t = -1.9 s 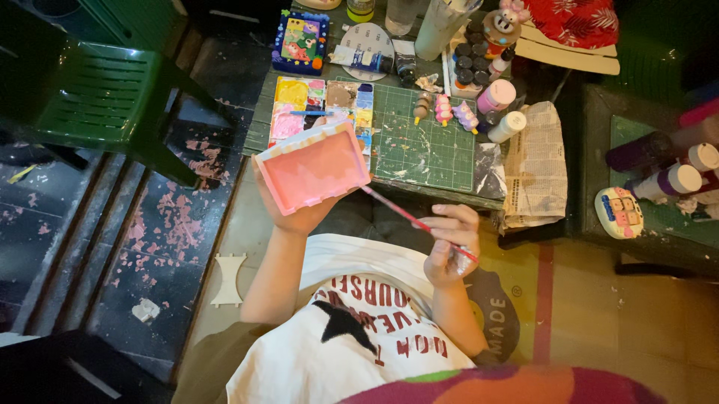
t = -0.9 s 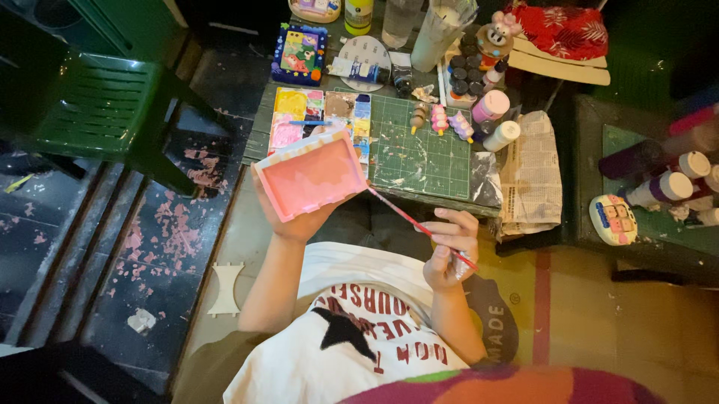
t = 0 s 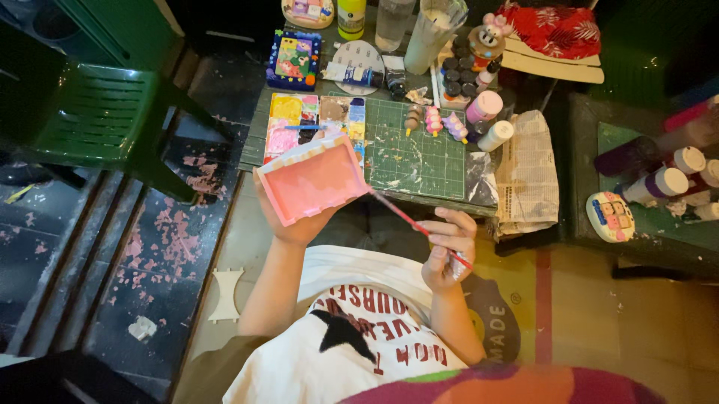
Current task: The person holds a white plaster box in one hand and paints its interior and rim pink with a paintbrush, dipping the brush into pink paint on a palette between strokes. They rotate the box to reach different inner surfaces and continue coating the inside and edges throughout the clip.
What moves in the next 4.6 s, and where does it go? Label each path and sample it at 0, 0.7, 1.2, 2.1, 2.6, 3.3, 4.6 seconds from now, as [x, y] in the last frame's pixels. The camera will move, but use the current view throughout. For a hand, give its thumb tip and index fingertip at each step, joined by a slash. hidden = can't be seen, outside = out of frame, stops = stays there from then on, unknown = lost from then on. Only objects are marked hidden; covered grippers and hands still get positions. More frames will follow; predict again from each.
pink and white plaster box: [312, 181] [320, 185] [332, 193] [336, 193] [329, 180] [330, 179] [339, 193]
red-handled paintbrush: [420, 228] [423, 227] [428, 204] [427, 212] [457, 206] [430, 235] [477, 207]
left hand: [354, 198]/[297, 158] [263, 182]/[319, 146] [285, 202]/[340, 148] [290, 207]/[346, 149] [301, 174]/[332, 149] [327, 182]/[337, 147] [298, 169]/[358, 158]
right hand: [437, 242]/[439, 238] [439, 240]/[439, 236] [435, 200]/[427, 199] [434, 213]/[432, 212] [479, 214]/[477, 212] [446, 249]/[446, 245] [493, 210]/[493, 211]

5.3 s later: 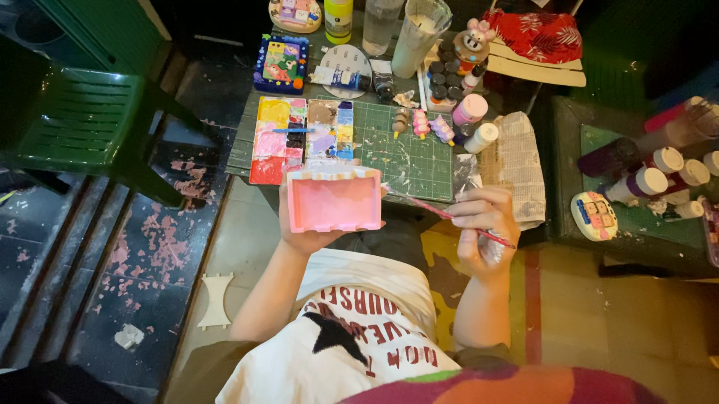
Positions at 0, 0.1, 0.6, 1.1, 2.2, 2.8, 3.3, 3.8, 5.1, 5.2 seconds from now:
pink and white plaster box: [334, 199] [334, 198] [332, 199] [332, 199] [334, 196] [334, 196] [352, 195] [357, 197] [361, 204] [360, 203]
red-handled paintbrush: [449, 217] [447, 208] [446, 210] [449, 212] [449, 217] [450, 220] [470, 224] [440, 238] [407, 242] [402, 242]
left hand: [358, 228]/[350, 170] [360, 227]/[346, 170] [358, 229]/[340, 171] [357, 229]/[337, 174] [294, 171]/[345, 161] [297, 174]/[349, 160] [379, 219]/[357, 172] [366, 208]/[369, 171] [314, 168]/[379, 161] [315, 173]/[374, 163]
right hand: [461, 220]/[463, 222] [461, 218]/[463, 217] [459, 216]/[460, 218] [462, 216]/[462, 218] [464, 221]/[462, 224] [466, 226]/[464, 226] [496, 235]/[484, 230] [459, 251]/[452, 242] [420, 244]/[423, 245] [416, 248]/[417, 247]

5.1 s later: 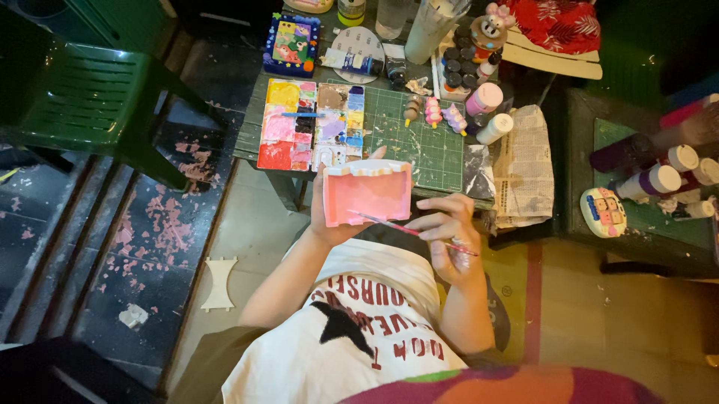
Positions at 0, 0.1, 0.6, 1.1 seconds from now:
pink and white plaster box: [366, 193] [366, 192] [269, 180] [254, 186]
red-handled paintbrush: [413, 232] [407, 232] [400, 158] [352, 140]
left hand: [320, 155]/[387, 150] [321, 159]/[381, 151] [314, 188]/[272, 152] [289, 189]/[243, 160]
right hand: [426, 235]/[429, 236] [422, 239]/[423, 238] [418, 162]/[412, 157] [358, 145]/[353, 142]

